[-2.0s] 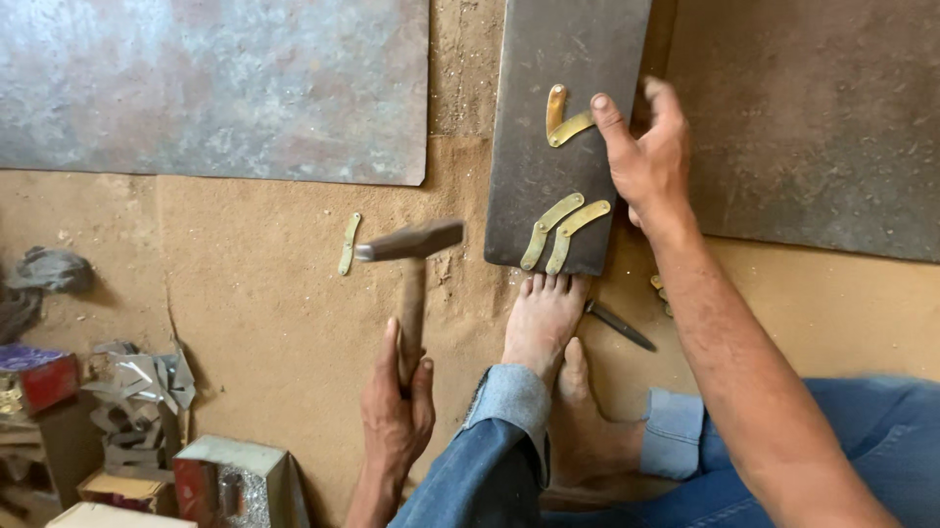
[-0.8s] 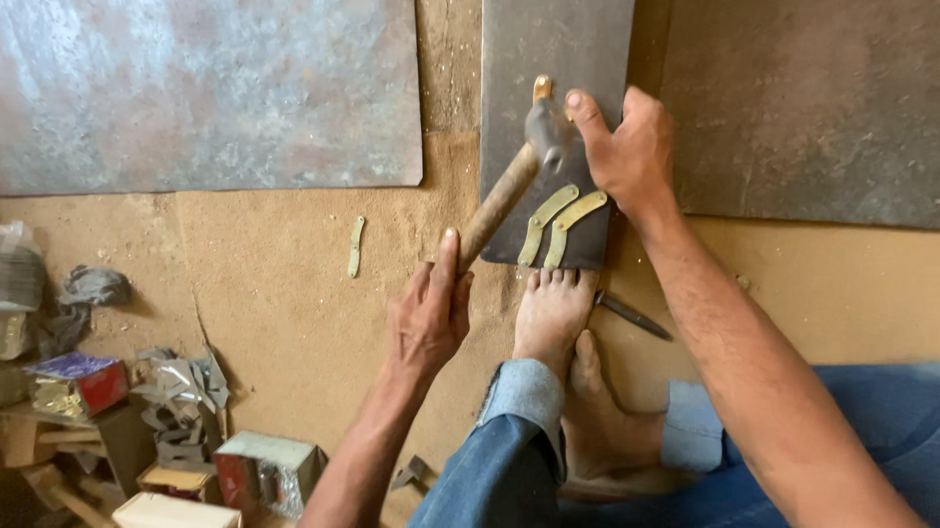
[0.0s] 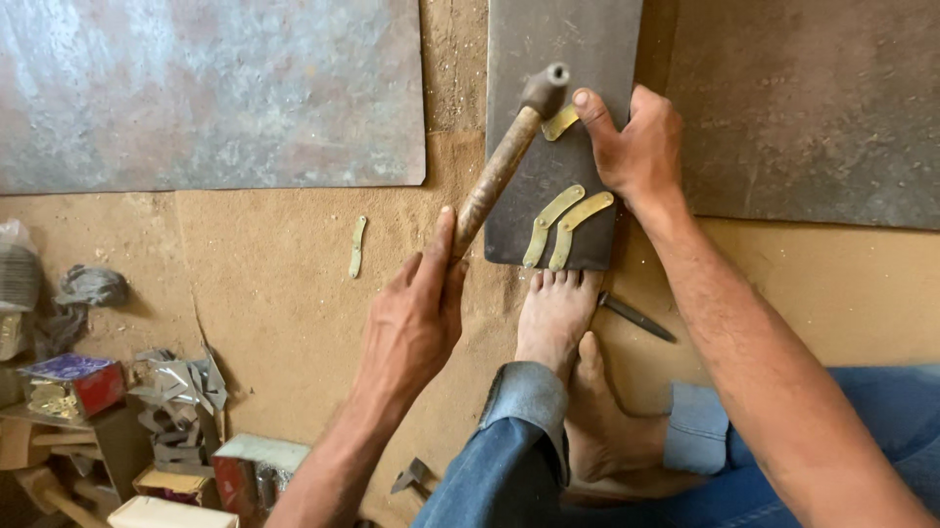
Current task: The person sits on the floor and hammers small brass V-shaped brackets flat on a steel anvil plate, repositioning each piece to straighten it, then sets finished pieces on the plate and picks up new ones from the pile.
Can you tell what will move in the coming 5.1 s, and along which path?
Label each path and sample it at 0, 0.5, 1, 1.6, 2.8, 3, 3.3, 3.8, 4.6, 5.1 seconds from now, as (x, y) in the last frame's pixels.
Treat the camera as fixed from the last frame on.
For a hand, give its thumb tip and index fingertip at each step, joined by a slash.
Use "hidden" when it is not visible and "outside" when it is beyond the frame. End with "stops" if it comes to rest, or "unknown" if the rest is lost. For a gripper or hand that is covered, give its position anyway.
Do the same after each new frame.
wooden-handled hammer: (499, 169) (506, 202) (428, 287) (425, 298) (425, 298) (425, 298) (425, 298) (432, 294) (495, 153) (476, 178)
orange-tinted brass bracket: (560, 123) (553, 107) (532, 195) (504, 308) (493, 335) (475, 324) (475, 288) (547, 110) (536, 122) (539, 114)
left hand: (466, 276)/(450, 219) (468, 272)/(452, 236) (456, 328)/(421, 293) (490, 316)/(506, 329) (484, 344)/(479, 352) (476, 338)/(480, 346) (465, 335)/(462, 320) (449, 347)/(430, 314) (475, 239)/(458, 179) (460, 252)/(441, 209)
right hand: (575, 96)/(606, 120) (575, 95)/(611, 126) (579, 225)/(586, 222) (533, 306)/(537, 304) (493, 322)/(499, 312) (485, 306)/(496, 297) (509, 252)/(511, 251) (603, 76)/(643, 61) (572, 87)/(596, 95) (579, 85)/(595, 96)

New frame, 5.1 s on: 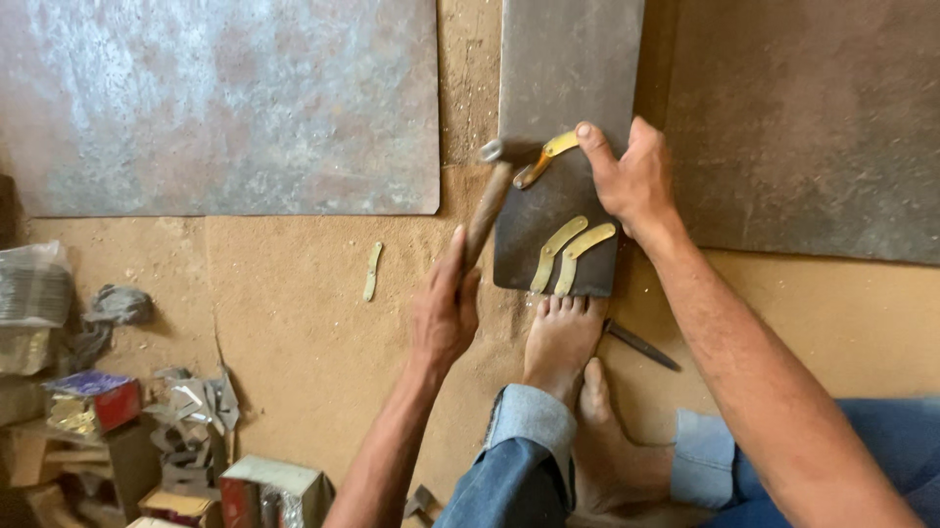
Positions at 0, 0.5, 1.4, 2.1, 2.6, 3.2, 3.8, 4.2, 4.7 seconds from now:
wooden-handled hammer: (488, 210) (441, 309) (441, 309) (448, 314) (448, 316) (451, 317) (515, 249) (516, 220) (538, 218)
orange-tinted brass bracket: (546, 153) (501, 338) (397, 286) (376, 295) stops
brass V-shaped bracket: (551, 249) (551, 249) (551, 249) (694, 168) (839, 111) (584, 183) (591, 161) (586, 163) (573, 162)
left hand: (471, 278)/(454, 237) (488, 349)/(463, 307) (404, 303)/(406, 297) (474, 363)/(451, 337) (473, 363)/(451, 337) (469, 368)/(460, 346) (490, 326)/(472, 282) (493, 299)/(480, 252) (490, 286)/(479, 239)
right hand: (584, 126)/(599, 136) (577, 312)/(569, 306) (582, 230)/(621, 196) (777, 154)/(760, 167) (837, 158)/(806, 188) (620, 159)/(623, 165) (611, 134)/(633, 167) (602, 135)/(628, 171) (598, 136)/(622, 169)

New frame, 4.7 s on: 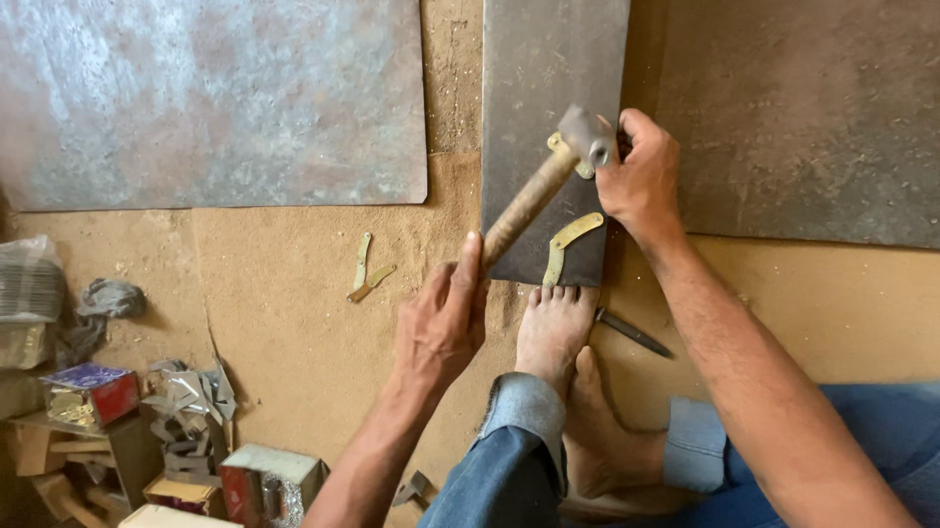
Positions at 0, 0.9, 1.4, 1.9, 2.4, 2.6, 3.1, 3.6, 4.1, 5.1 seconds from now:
wooden-handled hammer: (526, 205) (453, 300) (453, 300) (453, 300) (441, 301) (419, 339) (471, 295) (492, 288) (491, 267) (458, 307)
brass V-shaped bracket: (562, 147) (534, 288) (503, 344) (385, 281) stops
brass V-shaped bracket: (561, 241) (561, 241) (561, 241) (561, 241) (543, 209) (540, 213) (541, 215) (554, 198) (538, 223) (503, 339)
left hand: (480, 275)/(467, 227) (458, 335)/(440, 307) (493, 349)/(502, 334) (405, 300)/(384, 282) (459, 340)/(451, 321) (442, 364)/(429, 344) (485, 317)/(470, 299) (478, 315)/(458, 305) (484, 322)/(465, 311) (512, 355)/(503, 356)
right hand: (588, 119)/(613, 152) (571, 291)/(565, 277) (525, 338)/(518, 320) (599, 223)/(637, 187) (578, 184)/(579, 198) (565, 191)/(576, 194) (560, 191)/(585, 190) (558, 191)/(583, 192) (558, 193)/(580, 188) (499, 322)/(504, 309)

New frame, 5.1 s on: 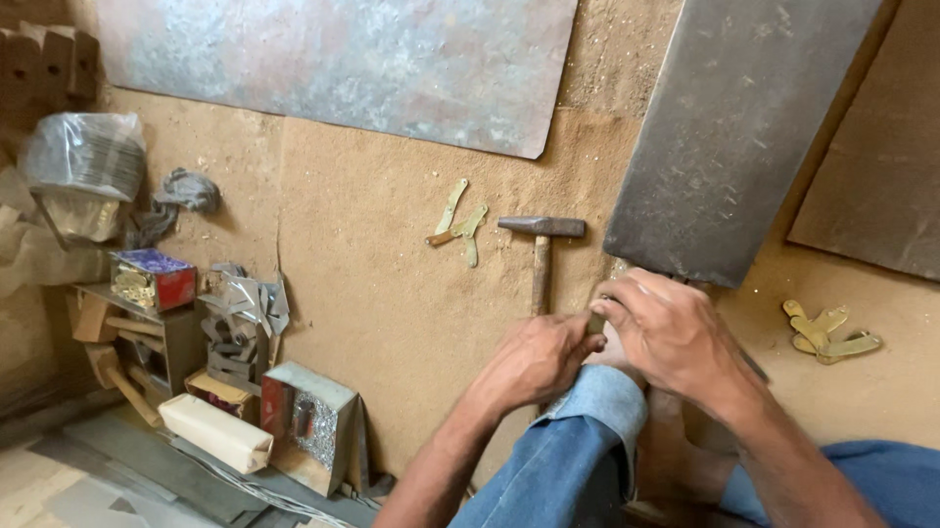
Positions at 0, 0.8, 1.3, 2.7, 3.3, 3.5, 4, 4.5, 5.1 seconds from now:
folded brass bracket: (452, 205) (453, 217) (476, 237) outside outside outside hidden hidden hidden
left hand: (594, 338)/(581, 337) (471, 226)/(445, 197) (483, 260)/(473, 250) (684, 355)/(689, 337) (718, 306)/(731, 297) (652, 325)/(670, 315) (681, 294)/(694, 264) (611, 194)/(608, 186) (595, 204)/(591, 200)
right hand: (599, 301)/(605, 289) (636, 326)/(641, 299) (642, 313)/(637, 282) outside (777, 291)/(851, 275) (741, 279)/(788, 266) (731, 313)/(724, 297) (714, 173)/(717, 173) (716, 160)/(749, 131)

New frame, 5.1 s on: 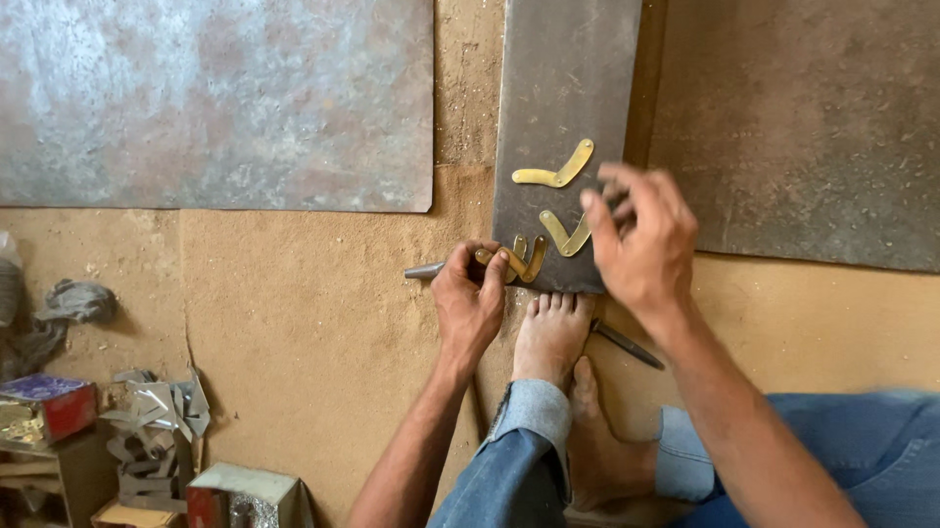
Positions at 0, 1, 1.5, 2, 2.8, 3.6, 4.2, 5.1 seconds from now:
wooden-handled hammer: (474, 393) (474, 393) (474, 393) (474, 393) (400, 297) (431, 88) (412, 284) (416, 274)
dark steel punch: (627, 343) (605, 331) (609, 328) (659, 295) outside (539, 5) (575, 102) (591, 101)
orange brass V-shaped bracket: (527, 268) (509, 135) (561, 132) stops
yellow brass V-shaped bracket: (514, 254) (483, 169) (504, 119) (535, 39) stops
left hand: (500, 253)/(496, 249) (462, 149)/(460, 138) (476, 129)/(488, 118) (488, 39)/(470, 14) (423, 374)/(401, 344) (428, 227)/(421, 208) (483, 260)/(471, 250) (447, 339)/(444, 338)
right hand: (585, 201)/(603, 175) (607, 346)/(617, 328) (611, 339)/(618, 324) (670, 293)/(660, 279) outside outside (567, 107)/(567, 81) (570, 126)/(568, 97)

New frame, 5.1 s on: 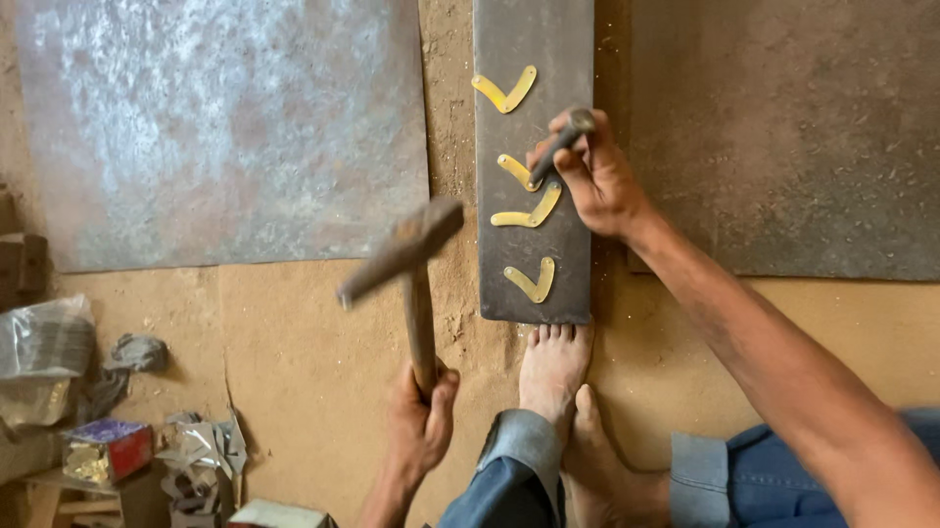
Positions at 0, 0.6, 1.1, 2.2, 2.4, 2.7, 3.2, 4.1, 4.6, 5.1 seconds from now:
wooden-handled hammer: (419, 312) (244, 510) (449, 363) (434, 396) (438, 394) (442, 395) (438, 391) (447, 390) (467, 375) (500, 305)
dark steel punch: (558, 148) (538, 208) (553, 290) (602, 328) (611, 334) (611, 334) (611, 334) hidden hidden hidden
brass V-shaped bracket: (536, 289) (536, 289) (536, 289) (536, 289) (578, 281) (656, 315) (537, 383) (522, 267) (526, 268) (534, 269)
left hand: (454, 371)/(453, 371) (528, 344)/(524, 324) (453, 412)/(452, 409) (450, 418)/(449, 429) (455, 413)/(452, 424) (462, 415)/(452, 418) (540, 386)/(523, 390) (466, 406)/(431, 382) (480, 403)/(462, 373) (490, 353)/(477, 309)
right hand: (546, 170)/(540, 145) (531, 220)/(529, 205) (543, 299)/(543, 275) (588, 284)/(632, 242) (594, 260)/(617, 245) (687, 317)/(700, 307) (567, 376)/(574, 369) (575, 267)/(609, 231) (562, 265)/(569, 267) (557, 265)/(563, 265)

